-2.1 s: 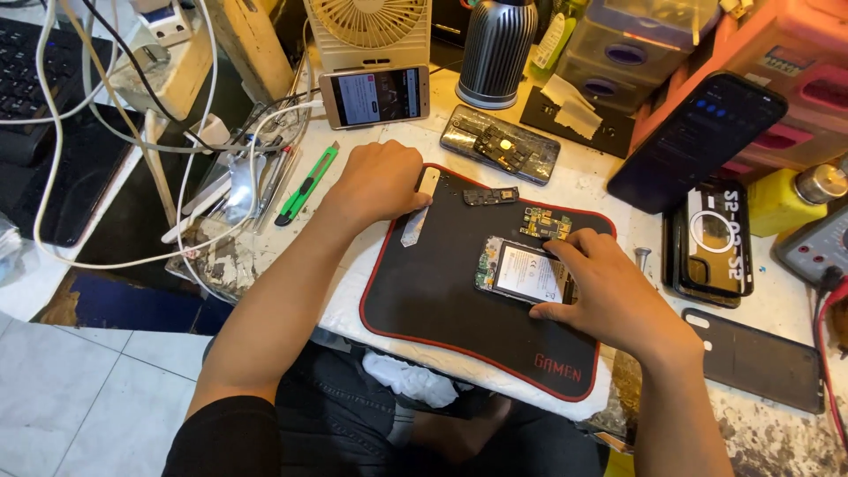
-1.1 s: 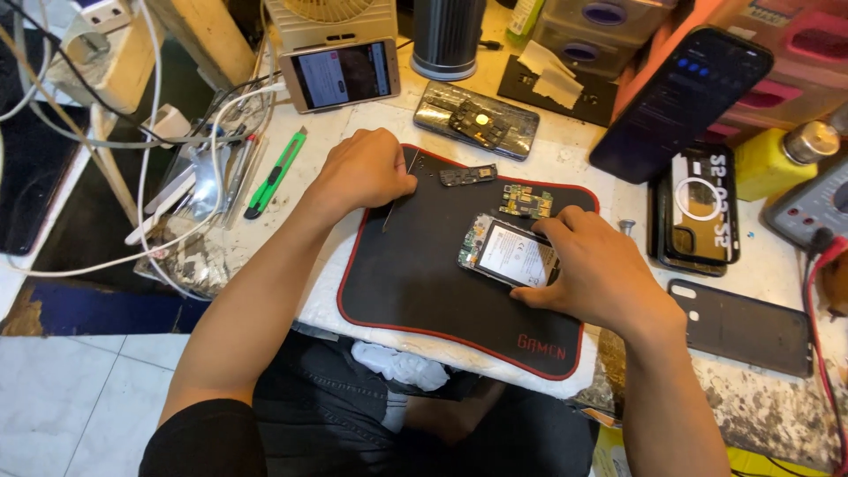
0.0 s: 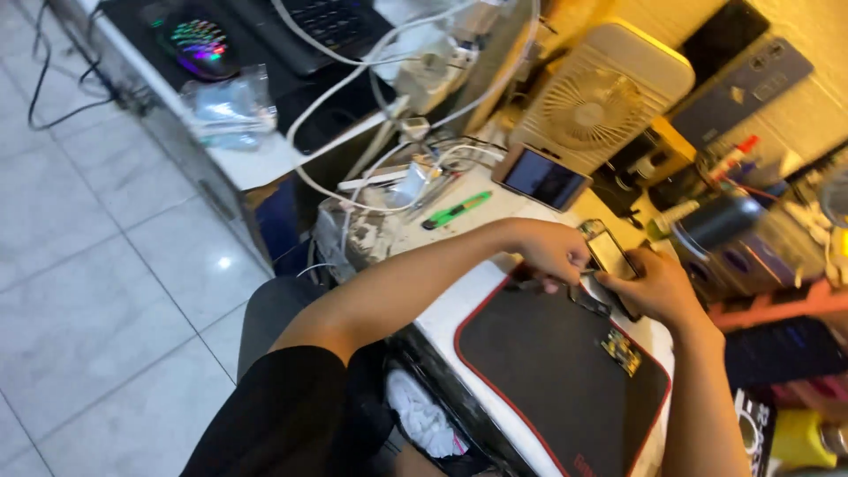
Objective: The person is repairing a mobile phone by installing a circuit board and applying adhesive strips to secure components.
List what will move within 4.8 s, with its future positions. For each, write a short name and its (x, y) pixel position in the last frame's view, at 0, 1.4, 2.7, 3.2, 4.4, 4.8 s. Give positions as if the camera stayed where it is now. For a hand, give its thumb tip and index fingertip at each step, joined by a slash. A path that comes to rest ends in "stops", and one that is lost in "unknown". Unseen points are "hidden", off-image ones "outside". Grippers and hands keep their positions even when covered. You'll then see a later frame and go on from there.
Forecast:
flat metal pry blade: (534, 282) hidden hidden (583, 308) (588, 332) (587, 328)
small black sandpaper piece: hidden hidden hidden (637, 386) (603, 346) (603, 344)
left hand: (571, 279)/(561, 274) (598, 268)/(588, 268) (600, 264)/(586, 265) (616, 303)/(603, 294) (600, 333)/(609, 319) (598, 330)/(612, 318)
right hand: (599, 275)/(625, 263) (442, 196)/(432, 192) (450, 170)/(456, 171) (633, 367)/(663, 374) (599, 351)/(592, 359) (598, 350)/(593, 362)

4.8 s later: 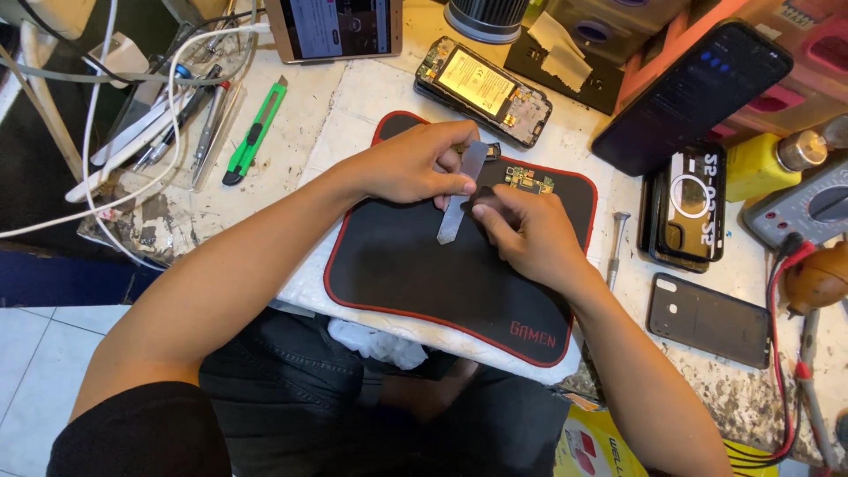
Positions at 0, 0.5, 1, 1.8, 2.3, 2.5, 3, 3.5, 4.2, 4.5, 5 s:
small black sandpaper piece: (485, 200) (477, 213) (473, 212) (466, 219) (465, 220) (464, 219) (464, 220) (460, 221) (459, 223) (452, 231) (454, 229)
right hand: (482, 210)/(482, 226) (474, 220)/(480, 232) (474, 221)/(478, 234) (465, 230)/(477, 241) (464, 228)/(474, 241) (464, 228)/(474, 242) (468, 230)/(472, 241) (461, 230)/(469, 242) stops

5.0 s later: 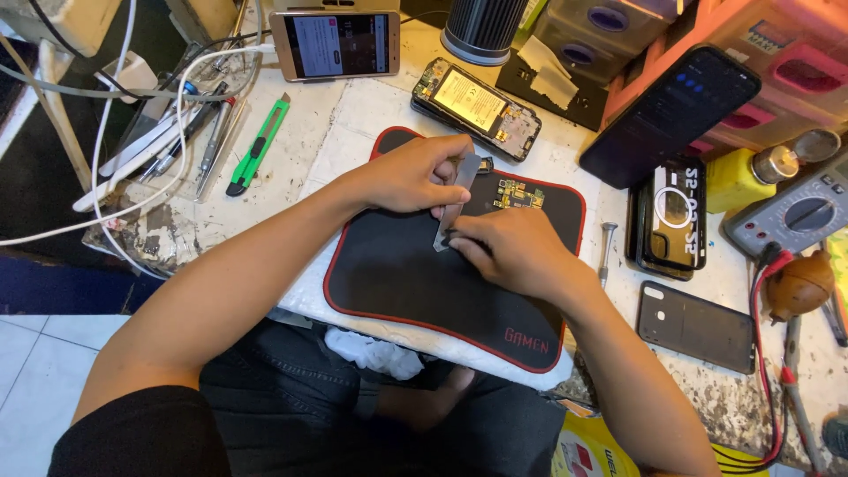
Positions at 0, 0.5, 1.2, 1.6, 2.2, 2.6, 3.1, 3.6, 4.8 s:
left hand: (463, 193)/(487, 161) (464, 193)/(486, 166) (465, 192)/(484, 166) (464, 191)/(486, 164) (465, 194)/(482, 172) stops

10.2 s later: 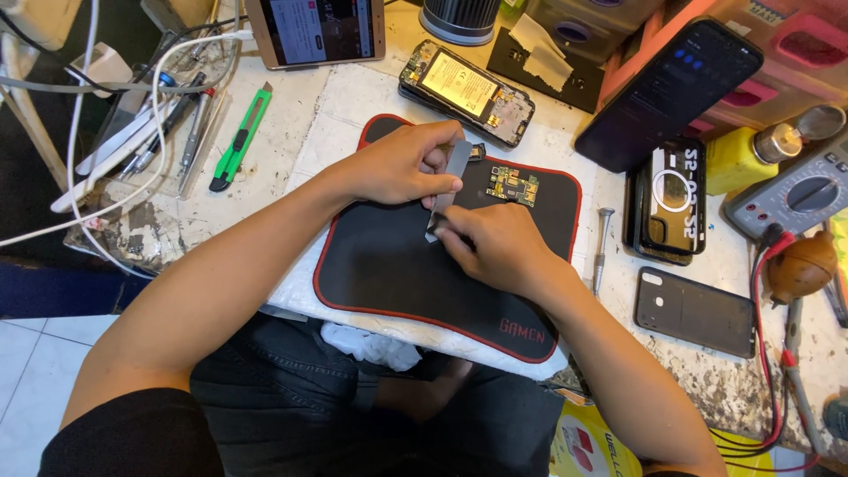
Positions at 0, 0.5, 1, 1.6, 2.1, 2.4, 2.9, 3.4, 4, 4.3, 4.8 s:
small black sandpaper piece: (437, 223) (441, 215) (443, 215) (436, 229) (464, 200) (453, 214) (445, 218) (446, 215) (445, 215) (448, 224) (447, 227)
right hand: (444, 230)/(462, 239) (442, 227)/(458, 236) (444, 229)/(460, 237) (445, 237)/(458, 245) (463, 212)/(480, 223) (456, 220)/(474, 233) (451, 224)/(464, 235) (450, 222)/(467, 233) (450, 222)/(468, 233) (454, 227)/(466, 237) (456, 229)/(463, 239)

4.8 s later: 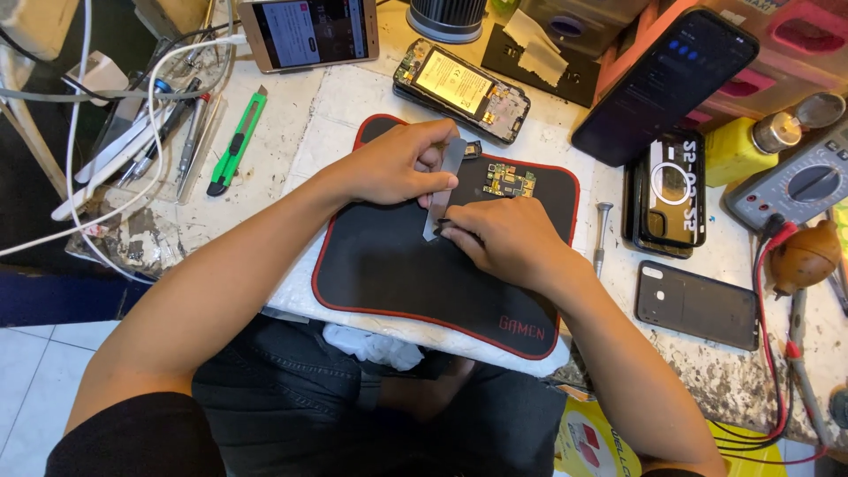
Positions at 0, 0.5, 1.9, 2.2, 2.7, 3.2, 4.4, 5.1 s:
small black sandpaper piece: (444, 225) (444, 224) (442, 220) (440, 223) (437, 225) (433, 223) (434, 225) (454, 186)
right hand: (453, 228)/(461, 237) (455, 226)/(463, 236) (446, 229)/(455, 236) (442, 231)/(455, 239) (443, 232)/(458, 240) (442, 231)/(455, 240) (445, 227)/(449, 235) (452, 195)/(460, 208)

